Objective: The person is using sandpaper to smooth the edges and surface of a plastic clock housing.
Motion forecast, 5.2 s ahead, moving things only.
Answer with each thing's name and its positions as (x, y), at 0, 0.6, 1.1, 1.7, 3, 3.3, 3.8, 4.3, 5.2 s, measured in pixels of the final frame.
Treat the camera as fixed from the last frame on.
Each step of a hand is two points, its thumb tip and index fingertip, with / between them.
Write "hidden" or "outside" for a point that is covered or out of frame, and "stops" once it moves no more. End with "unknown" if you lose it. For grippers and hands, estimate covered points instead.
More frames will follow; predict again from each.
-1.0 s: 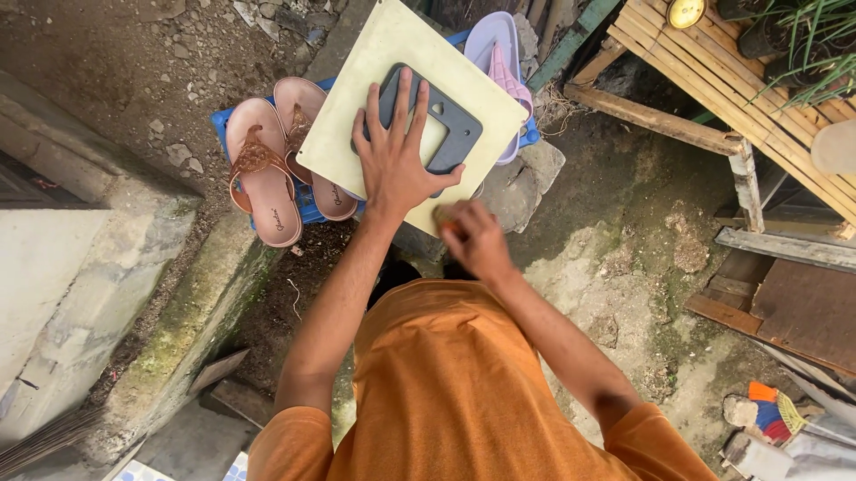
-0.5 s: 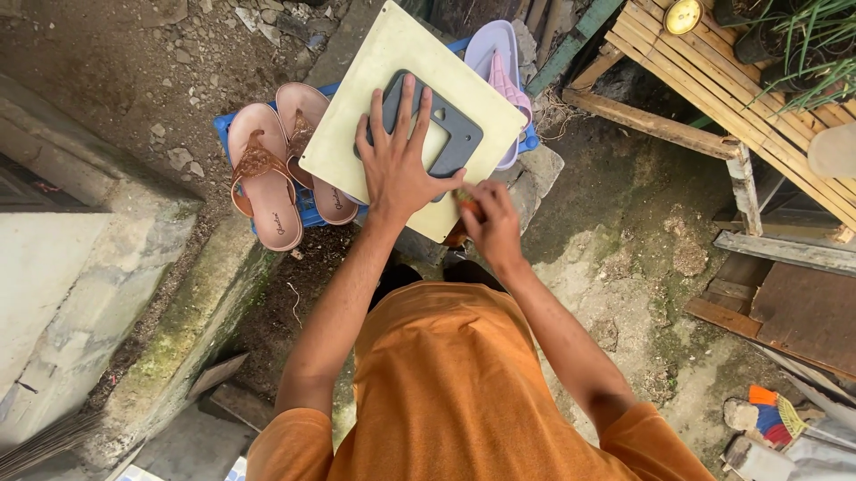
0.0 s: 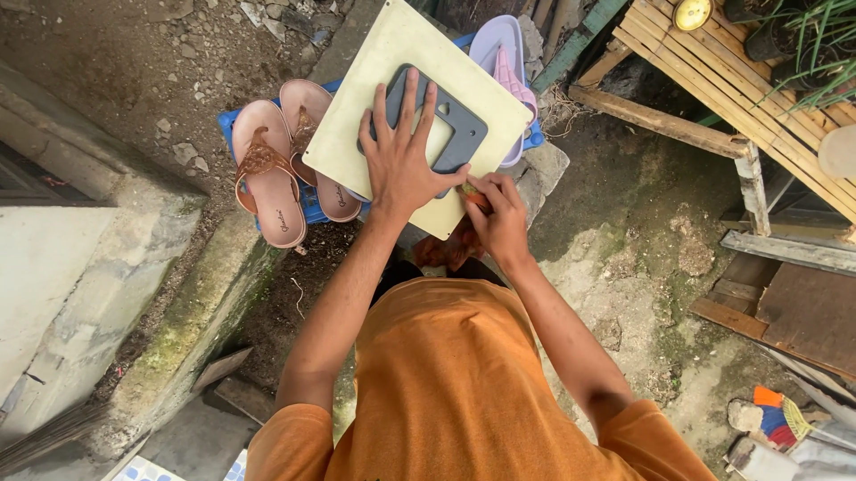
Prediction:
cream square clock housing with gray center: (417, 118) (418, 120) (422, 123) (424, 122) (414, 114) (391, 109) (404, 126) stops
orange-red patterned rag: (460, 232) (487, 220) (478, 241) (485, 224) (468, 225) (527, 203) (496, 164) (440, 233) (481, 213)
left hand: (463, 168)/(431, 88) (464, 170)/(433, 89) (465, 169)/(433, 88) (466, 161)/(432, 90) (407, 196)/(476, 124) (444, 183)/(452, 72) (452, 170)/(423, 91) (452, 168)/(427, 99) (451, 166)/(428, 105)
right hand: (465, 209)/(466, 184) (486, 197)/(489, 179) (480, 225)/(478, 210) (462, 233)/(461, 216) (459, 207)/(462, 190) (531, 171)/(537, 151) (490, 156)/(490, 133) (439, 225)/(434, 207) (441, 220)/(437, 205)

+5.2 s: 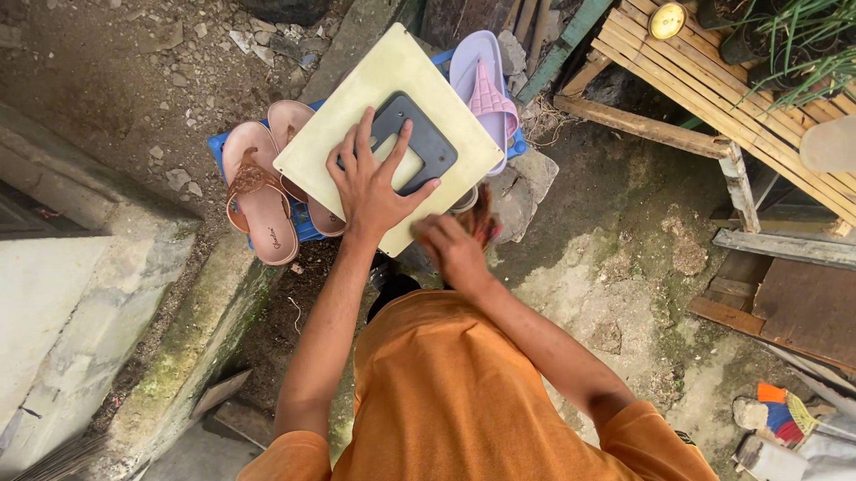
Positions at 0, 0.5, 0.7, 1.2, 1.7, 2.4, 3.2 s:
orange-red patterned rag: (468, 224) (454, 223) (476, 213) (491, 211) (472, 155) (460, 229) (447, 248)
left hand: (435, 180)/(409, 123) (438, 180)/(410, 123) (436, 178)/(407, 121) (446, 184)/(410, 106) (437, 159)/(396, 113) stops
right hand: (429, 234)/(424, 219) (471, 188)/(471, 172) (429, 239)/(423, 222) (512, 170)/(517, 149) (468, 157)/(469, 137) (462, 190)/(461, 169) (456, 231)/(455, 212)

